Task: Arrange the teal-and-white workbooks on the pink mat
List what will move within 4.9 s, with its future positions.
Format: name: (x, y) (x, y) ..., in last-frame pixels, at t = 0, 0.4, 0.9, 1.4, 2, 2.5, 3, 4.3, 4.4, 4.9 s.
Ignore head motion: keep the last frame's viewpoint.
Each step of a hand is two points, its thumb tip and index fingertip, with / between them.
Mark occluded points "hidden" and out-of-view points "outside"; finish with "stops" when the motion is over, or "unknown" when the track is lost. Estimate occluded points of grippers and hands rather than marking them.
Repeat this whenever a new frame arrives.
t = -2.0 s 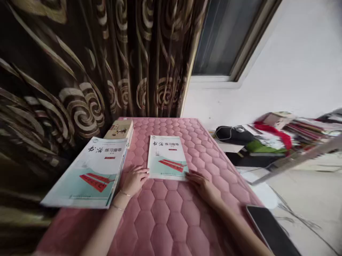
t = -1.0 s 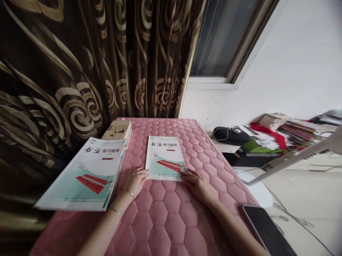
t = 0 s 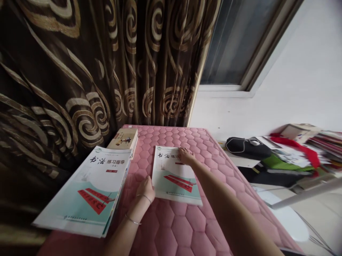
left hand: (150, 187)/(152, 185) (139, 174)/(141, 172) (155, 151)/(151, 148) (146, 181)/(149, 180) (144, 190)/(146, 186) (166, 191)/(170, 190) (142, 189)/(146, 187) (139, 187)/(144, 189) (140, 189)/(145, 190) (167, 191)/(169, 191)
right hand: (179, 154)/(178, 150) (187, 154)/(187, 155) (204, 185)/(207, 189) (203, 186)/(206, 189) (205, 185)/(206, 187) (173, 194)/(173, 190) unknown

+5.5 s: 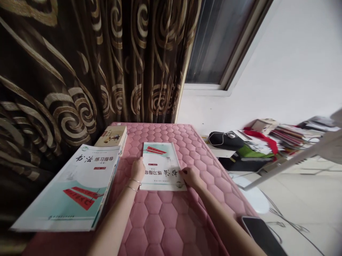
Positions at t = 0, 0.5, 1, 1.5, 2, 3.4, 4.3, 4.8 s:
left hand: (141, 163)/(144, 159) (141, 166)/(143, 163) (155, 193)/(157, 183) (156, 192)/(158, 190) (139, 190)/(143, 189) (143, 191)/(146, 191) (149, 195)/(147, 192) (145, 182)/(146, 181)
right hand: (180, 171)/(181, 176) (180, 172)/(178, 170) (170, 188)/(166, 188) (161, 192)/(160, 188) (183, 190)/(180, 189) (179, 190)/(176, 187) (176, 166)/(174, 168) (178, 160)/(182, 156)

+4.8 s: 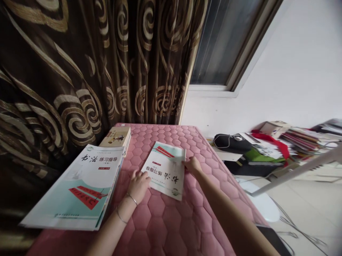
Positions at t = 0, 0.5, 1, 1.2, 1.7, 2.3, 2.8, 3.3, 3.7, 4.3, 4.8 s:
teal-and-white workbook: (165, 168) (168, 170) (166, 168) (166, 167) (166, 166) (166, 167) (166, 167) (166, 167) (166, 167) (165, 168) (167, 177)
right hand: (182, 162)/(187, 158) (182, 184)/(180, 182) (198, 182)/(195, 181) (197, 182)/(194, 181) (177, 183)/(176, 183) (193, 186)/(190, 186) (186, 186)/(182, 185) (180, 185)/(178, 184) (197, 185)/(192, 186) (172, 152)/(169, 151) (186, 175)/(189, 181)

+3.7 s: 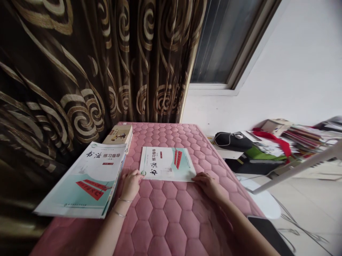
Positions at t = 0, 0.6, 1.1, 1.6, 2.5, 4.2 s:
teal-and-white workbook: (167, 164) (166, 164) (168, 173) (167, 173) (170, 169) (167, 169)
left hand: (137, 179)/(144, 179) (155, 179)/(157, 180) (146, 161)/(150, 161) (144, 168)/(144, 164) (152, 164)/(151, 168) (148, 163)/(149, 163)
right hand: (197, 180)/(192, 181) (172, 148)/(170, 148) (186, 171)/(189, 176) (186, 175)/(188, 182) (185, 167)/(185, 176) (185, 166)/(184, 171)

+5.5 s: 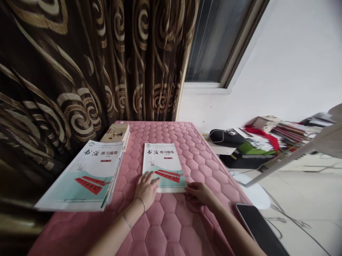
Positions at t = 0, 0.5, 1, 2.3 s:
teal-and-white workbook: (162, 166) (164, 167) (146, 160) (92, 176)
stack of teal-and-white workbooks: (87, 176) (87, 176) (87, 176) (96, 181)
left hand: (156, 186)/(160, 179) (143, 173)/(146, 166) (115, 165)/(118, 158) (68, 183)/(60, 187)
right hand: (183, 187)/(186, 189) (181, 174)/(182, 181) (165, 174)/(167, 180) (106, 184)/(110, 185)

